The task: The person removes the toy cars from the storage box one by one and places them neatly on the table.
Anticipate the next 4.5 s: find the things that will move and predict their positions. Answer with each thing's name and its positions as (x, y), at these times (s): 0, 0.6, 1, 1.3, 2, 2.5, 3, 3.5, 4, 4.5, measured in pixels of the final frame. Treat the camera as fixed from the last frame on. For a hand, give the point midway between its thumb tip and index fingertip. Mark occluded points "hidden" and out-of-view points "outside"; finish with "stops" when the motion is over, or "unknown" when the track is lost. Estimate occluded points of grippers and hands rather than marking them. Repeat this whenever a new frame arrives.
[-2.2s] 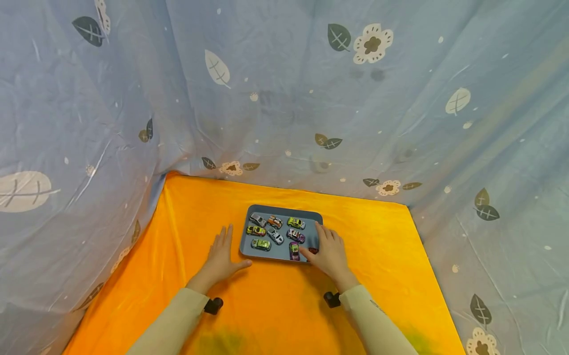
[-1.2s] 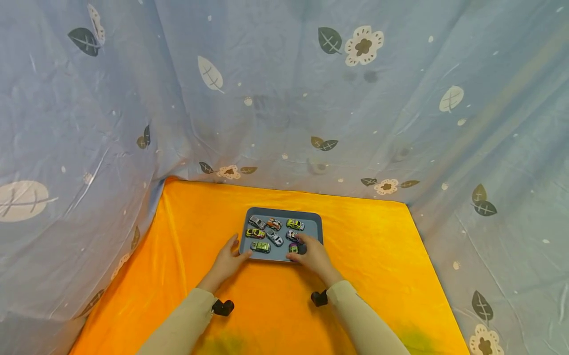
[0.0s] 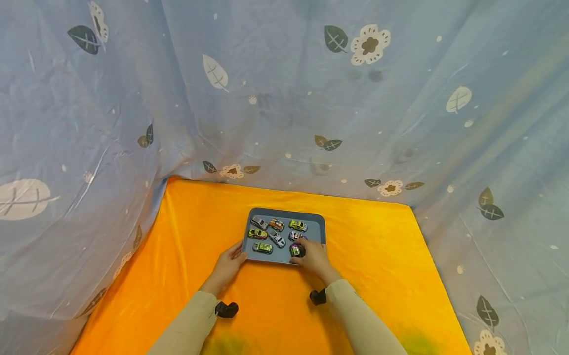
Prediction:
purple and green toy car: (297, 250) (305, 233) (335, 223) (343, 225) (346, 231) (346, 231) (344, 231) stops
right hand: (293, 252) (304, 235) (332, 222) (341, 222) (349, 232) (351, 231) (348, 231) (346, 233) (344, 227) (317, 237)

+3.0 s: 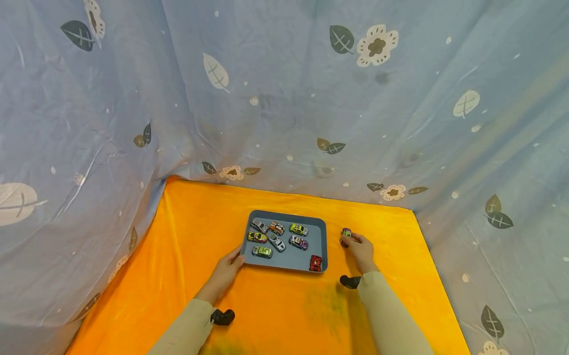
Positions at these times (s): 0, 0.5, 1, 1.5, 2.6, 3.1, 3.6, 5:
red toy car: (316, 263) (316, 263) (316, 263) (316, 263) (315, 262) (314, 263) (318, 259) (364, 238)
right hand: (349, 236) (347, 237) (346, 231) (318, 242) (310, 266) (311, 267) (314, 263) (362, 235)

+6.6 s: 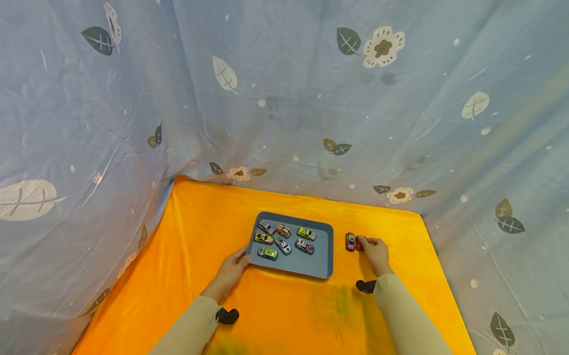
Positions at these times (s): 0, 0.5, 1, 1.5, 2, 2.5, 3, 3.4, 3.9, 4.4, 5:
white and purple toy car: (305, 247) (305, 247) (305, 247) (305, 247) (305, 247) (306, 245) (306, 246) (306, 247) (306, 246) (317, 237) (349, 238)
right hand: (366, 240) (373, 239) (359, 230) (330, 232) (309, 239) (305, 247) (304, 249) (304, 250) (305, 251) (312, 242) (347, 239)

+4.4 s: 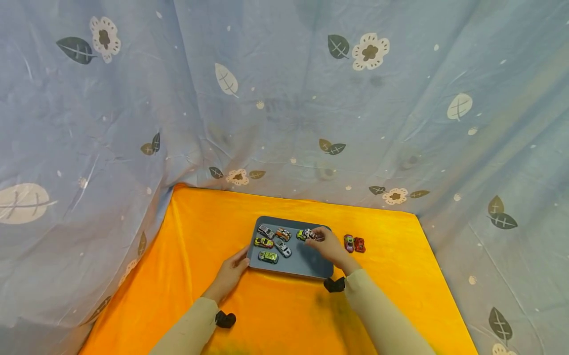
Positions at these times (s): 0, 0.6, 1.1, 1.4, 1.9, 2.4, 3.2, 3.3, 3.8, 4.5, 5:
white and purple toy car: (314, 235) (345, 235) (362, 242) (370, 243) (374, 241) (372, 242) stops
right hand: (310, 239) (344, 236) (362, 244) (370, 245) (375, 245) (374, 244) (375, 245) (375, 245) (380, 241) (345, 227) (325, 228)

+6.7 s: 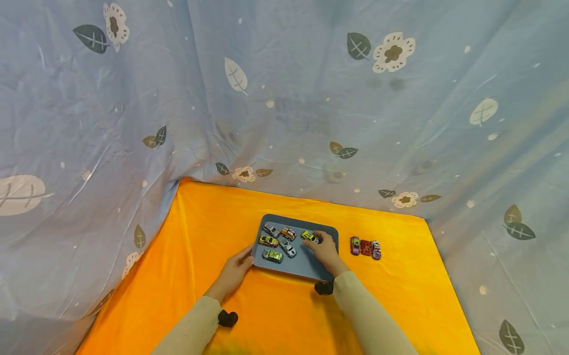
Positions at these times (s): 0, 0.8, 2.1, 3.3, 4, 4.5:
lime green and white toy car: (310, 237) (308, 242) (367, 239) (388, 249) stops
right hand: (310, 237) (310, 246) (368, 241) (392, 253) stops

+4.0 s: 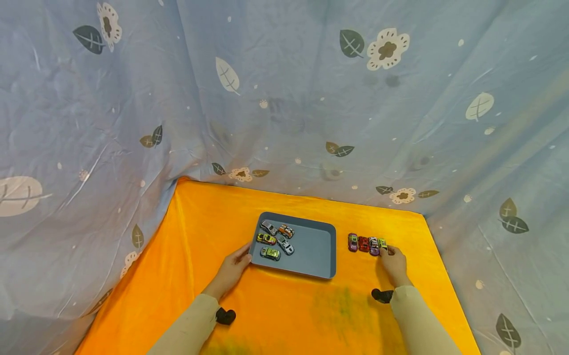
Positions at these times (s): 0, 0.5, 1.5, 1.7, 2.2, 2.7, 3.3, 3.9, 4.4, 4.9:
silver-white toy car: (285, 246) (285, 246) (285, 246) (285, 246) (285, 246) (285, 246) (285, 246) (285, 247) (289, 247) (321, 237)
right hand: (389, 249) (391, 251) (331, 241) (317, 243) (302, 245) (292, 245) (289, 248) (286, 251) (291, 250) (324, 241)

